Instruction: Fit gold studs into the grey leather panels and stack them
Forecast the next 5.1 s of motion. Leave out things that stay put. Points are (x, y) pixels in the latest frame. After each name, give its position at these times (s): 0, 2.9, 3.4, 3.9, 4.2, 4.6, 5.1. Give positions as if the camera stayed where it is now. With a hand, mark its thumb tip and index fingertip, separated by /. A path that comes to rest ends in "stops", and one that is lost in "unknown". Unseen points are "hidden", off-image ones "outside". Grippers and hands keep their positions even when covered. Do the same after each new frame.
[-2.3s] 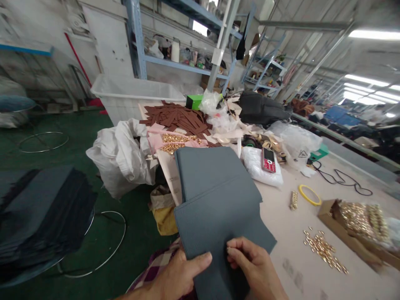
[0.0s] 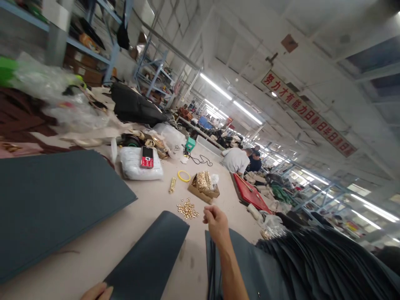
grey leather panel: hidden (265, 294) (251, 286) (225, 256) stops
gold stud: hidden (250, 255) (241, 249) (244, 255) stops
right hand: (204, 210)/(201, 212) outside/(288, 295) (262, 263)/(264, 261) outside outside outside outside

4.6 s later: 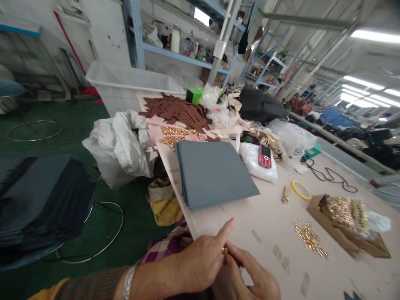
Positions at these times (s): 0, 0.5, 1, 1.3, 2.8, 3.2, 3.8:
grey leather panel: (214, 172) (214, 172) (214, 172) (214, 172) (236, 238) (270, 261) (266, 262)
left hand: (220, 259)/(231, 221) (212, 252)/(221, 216) (204, 246)/(214, 213) (198, 233)/(208, 216) (216, 268)/(229, 247) (218, 258)/(238, 255) (213, 263)/(241, 258)
right hand: (230, 260)/(223, 246) (216, 247)/(212, 238) (209, 237)/(205, 232) (207, 222)/(202, 221) (232, 239)/(236, 243) (298, 253)/(289, 246) (319, 249)/(309, 242)

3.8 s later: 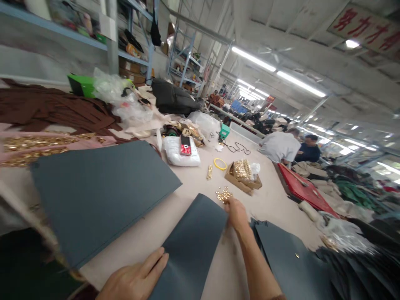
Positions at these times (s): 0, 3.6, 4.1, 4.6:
grey leather panel: (191, 246) hidden hidden (270, 235)
grey leather panel: (103, 196) (103, 196) (102, 202) (139, 262)
left hand: (132, 294)/(167, 260) outside/(149, 249) outside/(87, 287) (97, 289)/(127, 270)

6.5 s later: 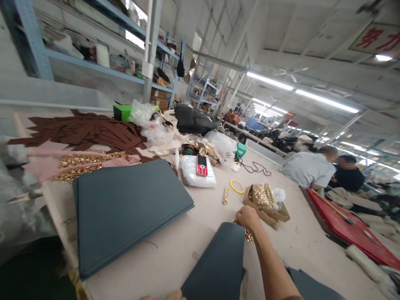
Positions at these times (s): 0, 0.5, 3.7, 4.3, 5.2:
right hand: (235, 212)/(238, 218) (250, 233)/(251, 234) outside outside unknown

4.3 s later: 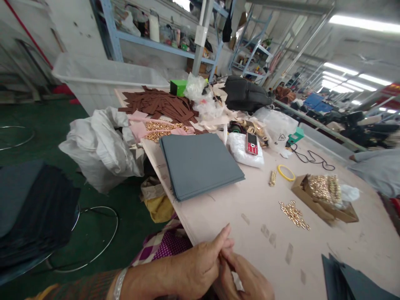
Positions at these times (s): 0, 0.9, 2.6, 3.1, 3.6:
grey leather panel: (201, 163) (201, 163) (240, 221) hidden hidden
left hand: (220, 269)/(230, 226) (200, 239)/(211, 214) (214, 255)/(229, 236) unknown

